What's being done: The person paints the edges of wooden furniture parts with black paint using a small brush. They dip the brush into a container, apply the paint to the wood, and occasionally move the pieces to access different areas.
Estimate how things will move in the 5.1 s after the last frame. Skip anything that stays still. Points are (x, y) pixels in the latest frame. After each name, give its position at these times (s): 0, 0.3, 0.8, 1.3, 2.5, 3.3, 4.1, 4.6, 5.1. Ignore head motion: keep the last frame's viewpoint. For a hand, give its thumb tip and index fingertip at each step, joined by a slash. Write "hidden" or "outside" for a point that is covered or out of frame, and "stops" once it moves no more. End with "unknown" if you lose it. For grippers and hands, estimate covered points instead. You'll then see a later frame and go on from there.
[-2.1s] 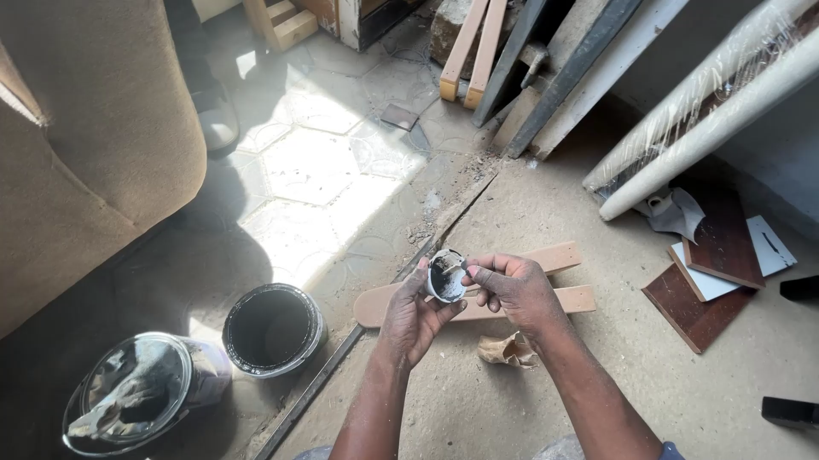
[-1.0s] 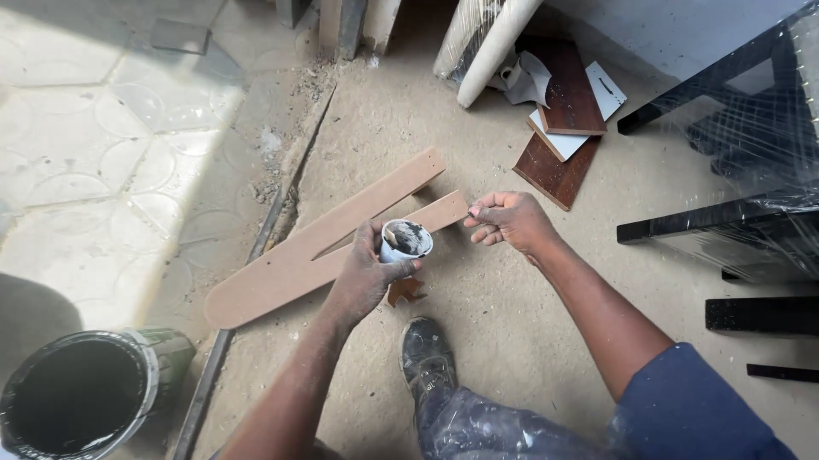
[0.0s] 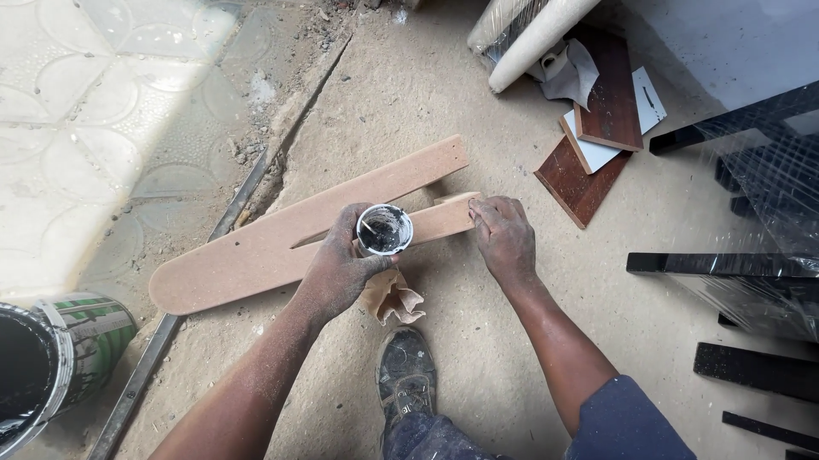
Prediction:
small white cup of black paint: (384, 230) (374, 225) (374, 226) (388, 230) (380, 221) (376, 211) (388, 213) stops
small wooden stirring stick: (369, 229) (359, 224) (359, 225) (373, 228) (366, 219) (361, 208) hidden hidden hidden
tiny black paint applicator: (477, 207) (471, 208) (481, 210) (468, 213) (490, 202) (467, 155) (455, 153) (456, 155) (467, 137)
left hand: (405, 261)/(383, 215) (392, 248)/(368, 210) (396, 253)/(370, 213) (405, 260)/(384, 216) (401, 246)/(375, 205) (399, 228)/(372, 196) (401, 234)/(377, 199) stops
right hand: (475, 213)/(474, 207) (470, 223)/(470, 210) (486, 213)/(484, 210) (470, 216)/(468, 215) (493, 199)/(493, 202) (473, 158)/(471, 150) (460, 160)/(455, 154) (456, 169)/(457, 160) (472, 141)/(472, 135)

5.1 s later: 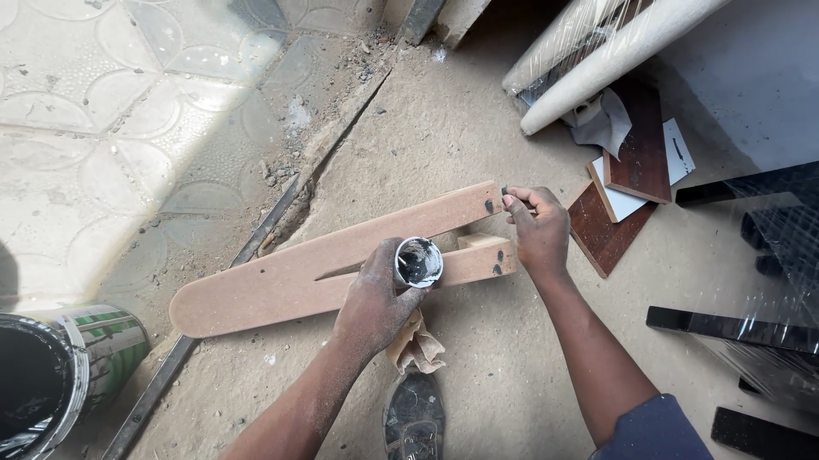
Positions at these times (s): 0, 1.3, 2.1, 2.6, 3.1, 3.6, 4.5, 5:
small white cup of black paint: (417, 263) (413, 262) (427, 274) (435, 293) (448, 340) (441, 357) (410, 348) (383, 341)
small wooden stirring stick: hidden hidden hidden hidden hidden (455, 356) (431, 363) (405, 358)
tiny black paint applicator: (504, 193) (488, 205) (453, 260) (448, 294) hidden hidden hidden hidden
left hand: (427, 289)/(405, 248) (427, 284)/(403, 248) (432, 298)/(418, 252) (440, 324)/(429, 268) (461, 376)/(456, 313) (427, 334)/(431, 337) (396, 306)/(402, 309) (364, 296)/(370, 302)
right hand: (509, 199)/(509, 191) (498, 217)/(495, 210) (468, 262)/(455, 255) (459, 298)/(454, 297) (461, 333)/(457, 323) (468, 355)/(458, 337) (436, 371)/(436, 364) (424, 377)/(421, 367)

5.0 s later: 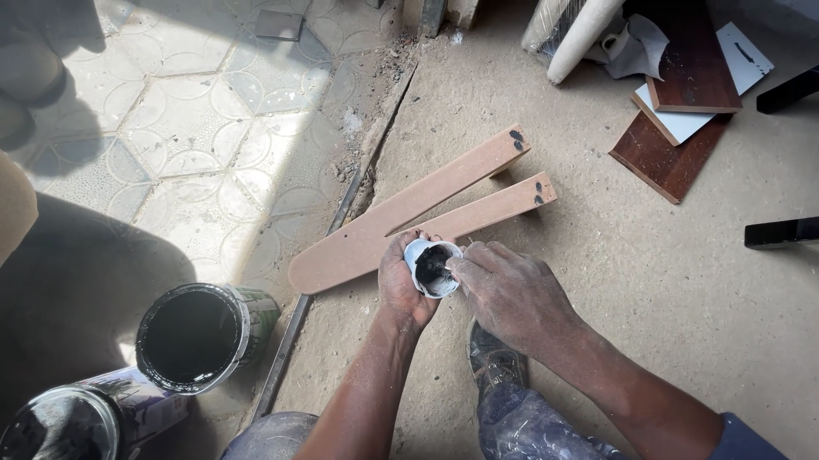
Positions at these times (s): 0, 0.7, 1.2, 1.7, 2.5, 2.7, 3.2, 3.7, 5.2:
small white cup of black paint: (434, 267) (358, 259) (344, 260) (351, 259) (263, 370) (248, 376) (212, 403) (290, 361) outside
green and white can of black paint: (203, 336) (203, 336) (203, 336) (203, 336) (203, 336) (203, 336) (203, 336) (203, 336) (171, 371)
purple paint can: (92, 422) (92, 422) (92, 422) (92, 422) (92, 422) (92, 422) (92, 422) (92, 422) outside
round metal lid with paint-stained plastic: hidden (63, 449) (63, 449) (63, 449) (63, 449) (63, 449) (49, 451) (190, 334) (127, 391)
left hand: (412, 232)/(418, 235) (322, 231)/(334, 236) (308, 227)/(318, 230) (312, 227)/(323, 231) (222, 354)/(232, 352) (198, 385)/(216, 376) (159, 415)/(179, 398) (252, 343)/(269, 338) outside
right hand: (464, 279)/(463, 275) (381, 263)/(374, 256) (362, 261)/(358, 257) (380, 270)/(381, 268) (251, 362)/(273, 362) (215, 391)/(223, 390) (268, 299)/(274, 295) (285, 298)/(297, 280) (233, 368)/(234, 335)

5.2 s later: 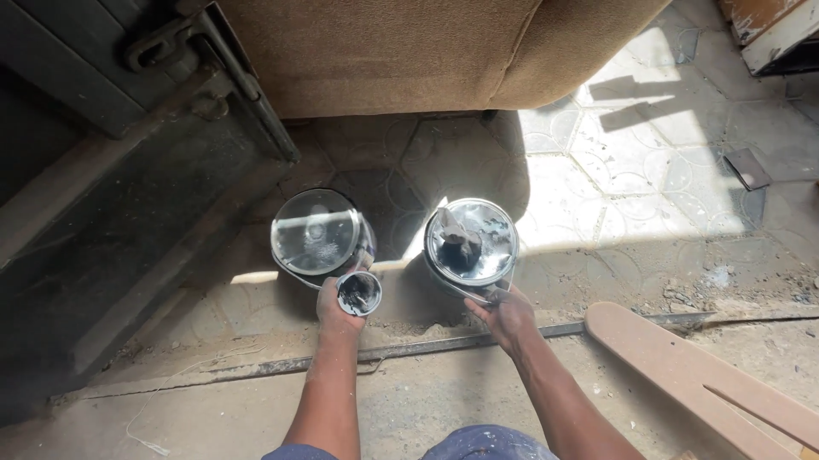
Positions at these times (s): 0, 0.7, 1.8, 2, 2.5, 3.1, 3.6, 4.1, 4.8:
small white cup of black paint: (358, 294) (394, 260) outside outside outside outside outside (755, 445) (803, 446)
V-shaped wooden furniture leg: (723, 399) (723, 399) (723, 399) (723, 399) (723, 399) (723, 399) (723, 399) (723, 399) (744, 401)
green and white can of black paint: (470, 252) (386, 241) stops
purple paint can: (321, 238) (254, 274) stops
round metal lid with paint-stained plastic: (471, 240) (385, 233) stops
left hand: (344, 273)/(347, 269) (381, 226)/(391, 233) outside outside outside outside outside (728, 391)/(731, 404) (774, 389)/(776, 401)
right hand: (491, 297)/(496, 275) (479, 217)/(476, 212) outside outside outside outside outside outside (788, 451)/(799, 414)

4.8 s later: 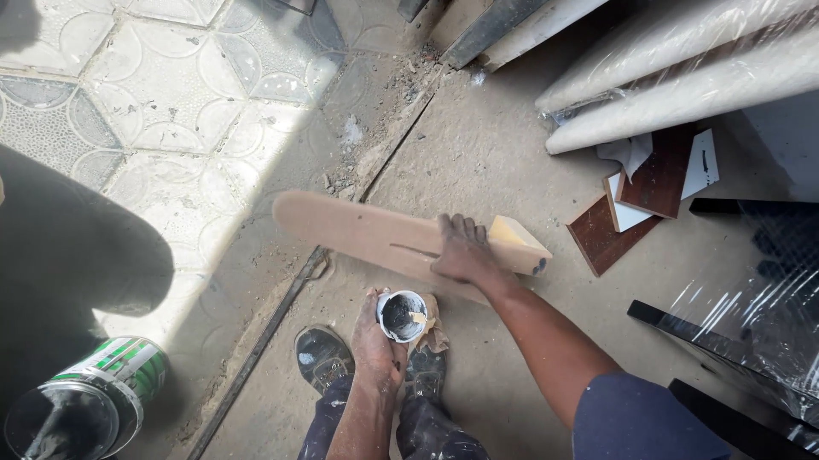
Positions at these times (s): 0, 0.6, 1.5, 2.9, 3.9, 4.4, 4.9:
small white cup of black paint: (403, 316) (482, 299) (427, 319) (456, 332) (437, 262) (417, 89) outside
V-shaped wooden furniture leg: (412, 247) (630, 153) (579, 192) stops
small wooden stirring stick: (418, 317) (498, 304) (442, 322) (475, 332) hidden hidden outside
left hand: (369, 296)/(384, 290) (450, 270)/(464, 267) (392, 304)/(409, 304) (424, 310)/(438, 308) (381, 230)/(414, 225) (363, 40)/(394, 52) outside
right hand: (443, 263)/(445, 220) (553, 201)/(582, 188) (517, 226)/(537, 221) (534, 292)/(534, 292) (468, 293)/(463, 278) (447, 31)/(429, 36) outside

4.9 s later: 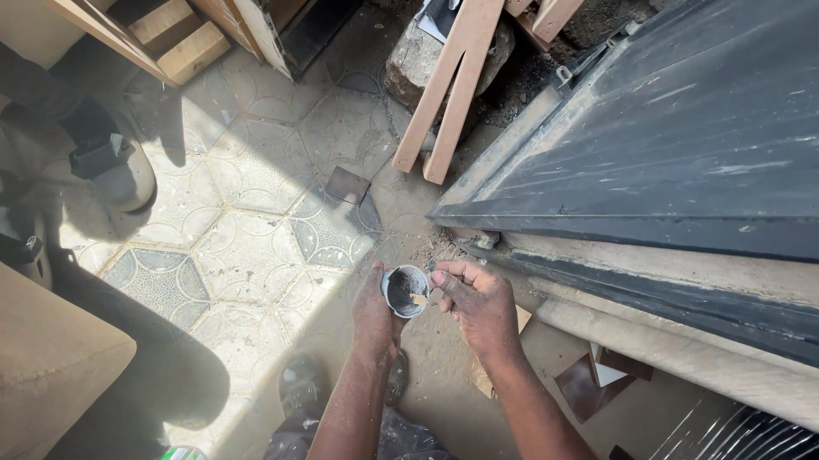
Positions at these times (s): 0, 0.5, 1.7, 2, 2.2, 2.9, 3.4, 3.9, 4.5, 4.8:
small white cup of black paint: (406, 291) (373, 209) (346, 234) (340, 325) (333, 391) (335, 438) (351, 433) (359, 398) (370, 373) (373, 378)
V-shaped wooden furniture leg: (459, 64) (459, 64) (424, 146) (407, 228) (392, 273) (378, 329) stops
small wooden stirring stick: (418, 299) (380, 217) (351, 246) (347, 338) (342, 403) (343, 451) (361, 444) (364, 410) (374, 384) (375, 390)
tiny black paint applicator: hidden (426, 157) (420, 220) (419, 283) (412, 332) hidden hidden (431, 384) (412, 409) (410, 406)
left hand: (375, 266)/(391, 274) (361, 179)/(366, 189) (363, 208)/(369, 209) (349, 296)/(359, 293) (346, 356)/(358, 348) (340, 407)/(346, 389) (355, 404)/(360, 384) (370, 372)/(375, 377) (376, 354)/(378, 355) (378, 357)/(383, 362)
right hand: (438, 274)/(436, 271) (426, 158)/(428, 162) (422, 216)/(419, 222) (418, 284)/(417, 285) (412, 331)/(411, 332) (397, 373)/(397, 375) (411, 371)/(410, 372) (429, 388)/(430, 383) (416, 413)/(416, 403) (412, 409)/(412, 407)

